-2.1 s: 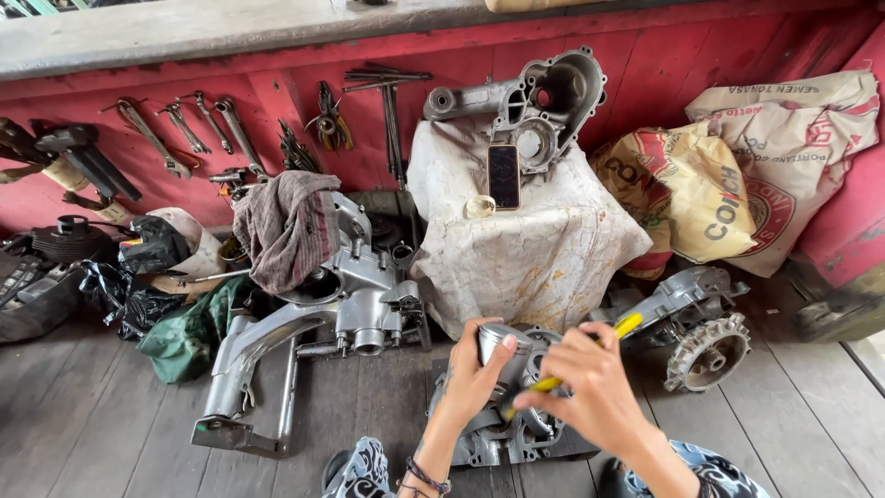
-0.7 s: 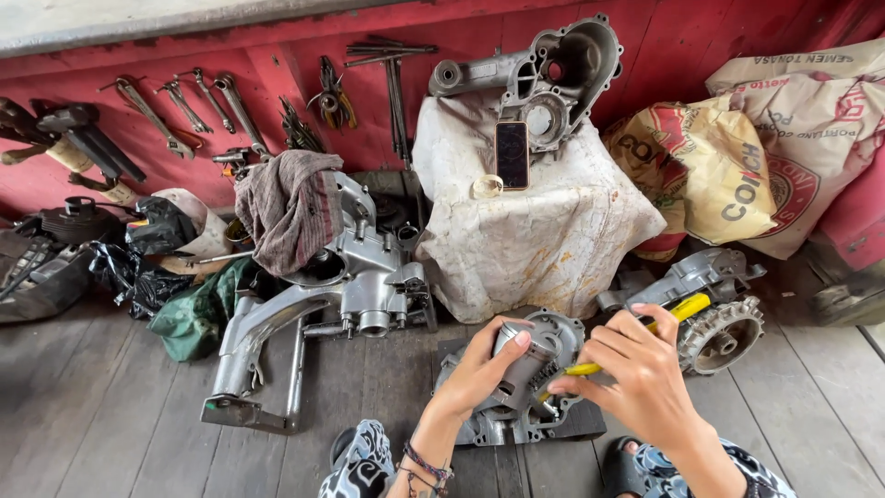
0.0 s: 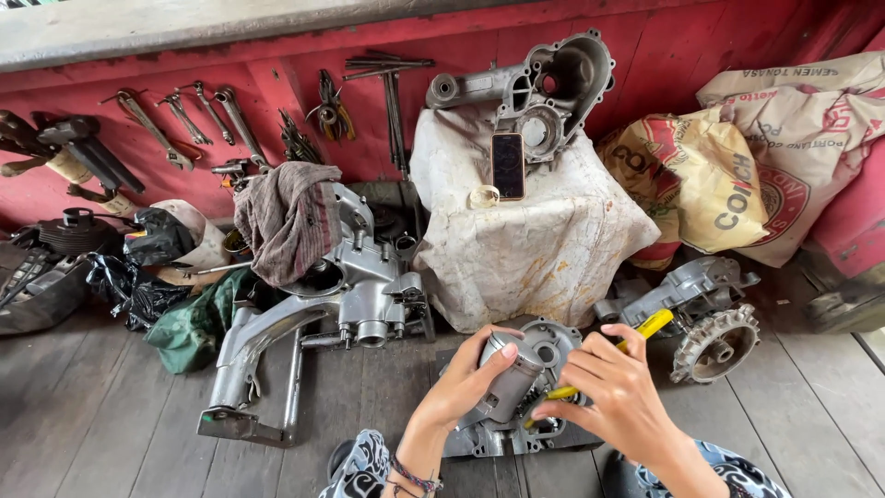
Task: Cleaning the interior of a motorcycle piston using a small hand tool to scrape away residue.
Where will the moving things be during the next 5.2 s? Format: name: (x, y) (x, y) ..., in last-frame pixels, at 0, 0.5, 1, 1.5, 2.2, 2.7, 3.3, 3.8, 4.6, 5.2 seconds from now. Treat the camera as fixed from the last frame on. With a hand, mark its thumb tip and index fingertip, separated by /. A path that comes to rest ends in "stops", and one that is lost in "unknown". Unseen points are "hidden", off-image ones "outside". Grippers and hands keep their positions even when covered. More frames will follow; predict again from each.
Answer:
silver metal piston: (507, 373) (519, 366) (515, 344) (505, 343) (499, 350) (497, 351) (496, 346) (507, 351) (518, 352) (508, 339)
yellow-handled wire brush: (595, 371) (610, 349) (604, 346) (602, 344) (606, 348) (608, 345) (615, 345) (620, 348) (617, 342) (604, 356)
left hand: (515, 346)/(524, 339) (524, 334)/(522, 329) (495, 316)/(513, 298) (502, 337)/(505, 303) (490, 361)/(505, 307) (485, 365)/(501, 311) (493, 362)/(501, 305) (507, 372)/(508, 315) (510, 361)/(521, 315) (519, 352)/(502, 308)
right hand: (530, 412)/(574, 394) (558, 364)/(591, 372) (562, 357)/(581, 362) (549, 365)/(585, 368) (557, 383)/(581, 369) (564, 375)/(593, 364) (559, 378)/(578, 362) (563, 376)/(592, 364) (561, 364)/(593, 363) (535, 390)/(568, 369)

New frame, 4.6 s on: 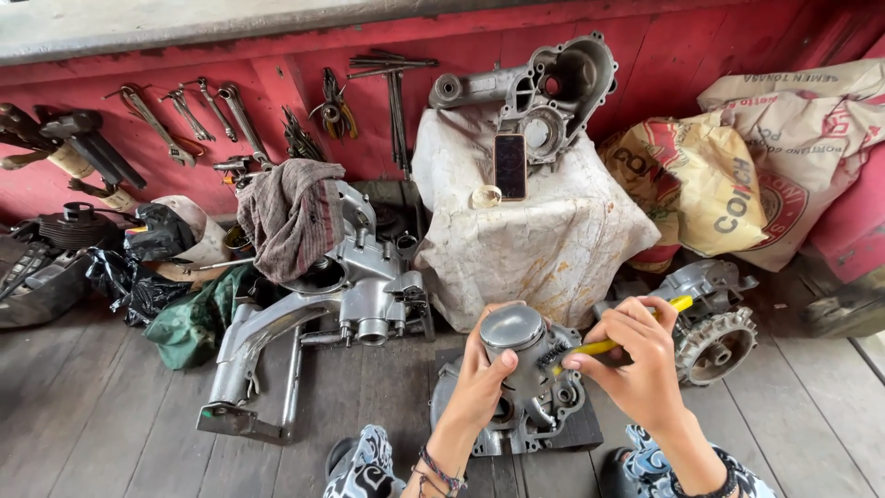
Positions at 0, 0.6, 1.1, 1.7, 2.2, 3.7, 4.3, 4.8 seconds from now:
silver metal piston: (520, 347) (511, 335) (505, 333) (498, 329) (493, 328) (513, 338) (511, 335) (506, 335)
yellow-handled wire brush: (618, 338) (605, 351) (602, 349) (600, 352) (595, 354) (622, 339) (611, 346) (613, 344)
left hand: (513, 355)/(523, 311) (521, 346)/(504, 304) (518, 345)/(503, 304) (513, 343)/(492, 299) (509, 339)/(490, 292) (527, 352)/(515, 302) (525, 351)/(510, 301) (515, 349)/(497, 300)
right hand: (563, 359)/(595, 358) (537, 383)/(569, 364) (536, 388)/(572, 368) (530, 388)/(564, 365) (524, 384)/(566, 374) (560, 365)/(591, 355) (544, 379)/(577, 360) (545, 374)/(578, 359)

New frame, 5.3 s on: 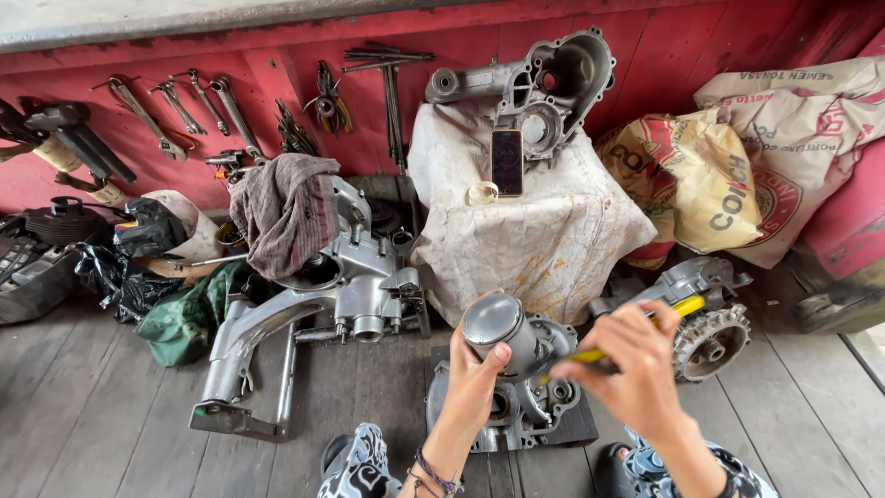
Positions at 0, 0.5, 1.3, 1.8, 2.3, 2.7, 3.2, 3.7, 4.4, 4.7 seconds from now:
yellow-handled wire brush: (618, 342) (623, 338) (617, 330) (606, 339) (594, 351) (612, 334) (613, 334) (602, 346) (626, 332) (618, 337)
left hand: (504, 348)/(493, 297) (510, 339)/(485, 300) (489, 331)/(477, 311) (475, 315)/(502, 292) (486, 326)/(487, 292) (482, 328)/(482, 302) (479, 327)/(494, 295) (480, 336)/(495, 297) (480, 340)/(511, 296) (477, 340)/(506, 294)
right hand: (550, 370)/(580, 357) (549, 362)/(582, 349) (570, 343)/(589, 348) (563, 349)/(579, 354) (536, 373)/(554, 368) (557, 348)/(572, 346) (563, 352)/(572, 348) (551, 368)/(563, 362) (573, 346)/(594, 350) (566, 353)/(579, 349)

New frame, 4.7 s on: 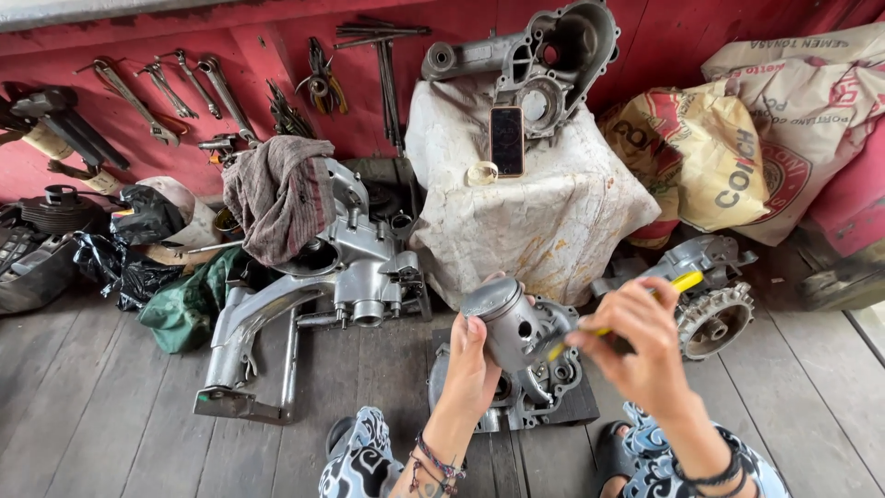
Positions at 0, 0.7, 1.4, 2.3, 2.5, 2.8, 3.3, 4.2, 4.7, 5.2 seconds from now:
silver metal piston: (505, 322) (505, 320) (504, 321) (509, 328) (509, 330) (514, 325) (525, 333) (510, 348) stops
yellow-handled wire brush: (619, 318) (601, 333) (635, 309) (655, 303) (624, 320) (617, 324) (630, 315) (605, 314) (581, 335) (603, 316)
left hand: (475, 323)/(505, 276) (473, 317)/(503, 275) (470, 319)/(501, 275) (468, 325)/(512, 277) (469, 328)/(516, 280) (491, 337)/(510, 280) (499, 323)/(532, 288) (487, 318)/(525, 284) (491, 317)/(512, 278) (489, 317)/(514, 276)
right hand: (567, 335)/(580, 330) (548, 360)/(564, 350) (574, 323)/(596, 326) (591, 305)/(617, 317) (578, 330)/(593, 336) (565, 342)/(579, 339) (582, 325)/(595, 326) (558, 329)/(571, 329) (530, 351)/(546, 348) (551, 334)/(566, 326)

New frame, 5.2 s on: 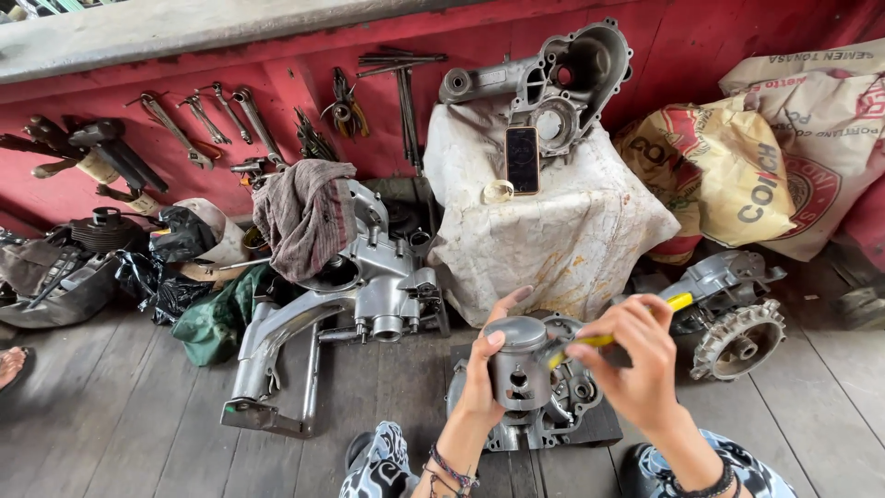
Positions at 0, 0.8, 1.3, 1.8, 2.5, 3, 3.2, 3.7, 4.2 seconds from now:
silver metal piston: (519, 362) (531, 341) (519, 337) (526, 351) (518, 348) (525, 356) (517, 346) (513, 346) (524, 354)
yellow-handled wire brush: (617, 332) (629, 328) (613, 339) (630, 328) (600, 351) (622, 338) (591, 357) (610, 345) (624, 331)
left hand: (503, 332)/(529, 292) (496, 320)/(518, 286) (497, 324)/(521, 299) (494, 311)/(533, 297) (495, 311)/(525, 298) (501, 314)/(540, 307) (487, 305)/(518, 294) (485, 310)/(521, 292) (504, 317)/(539, 298)
right hand: (565, 349)/(580, 342) (577, 333)/(585, 333) (551, 358)/(565, 347) (576, 336)/(586, 337) (544, 373)/(558, 364) (566, 350)/(579, 345) (540, 373)/(560, 376) (554, 358)/(565, 355) (579, 338)/(585, 335)

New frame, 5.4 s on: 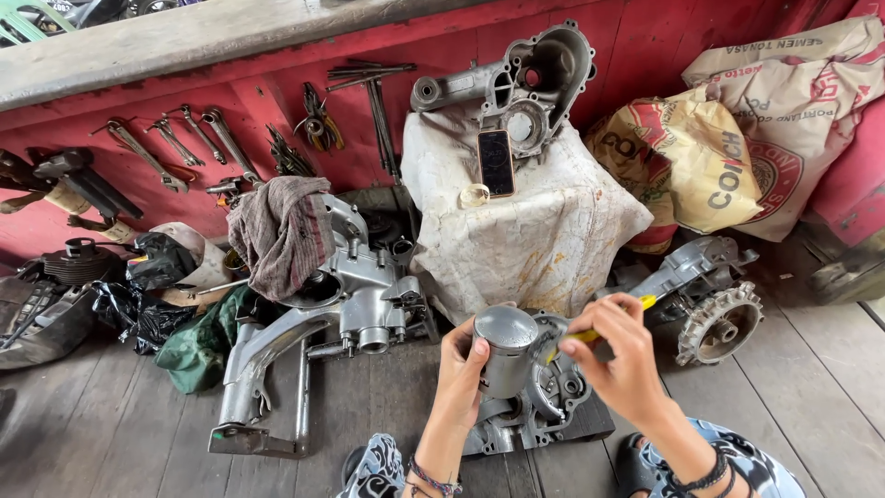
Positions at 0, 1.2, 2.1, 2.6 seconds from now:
left hand: (485, 345)/(515, 313) (484, 330)/(489, 317) (495, 336)/(514, 301) (492, 332)/(509, 302)
right hand: (562, 346)/(567, 342) (542, 356)/(556, 353) (561, 340)/(565, 344) (554, 351)/(557, 338)

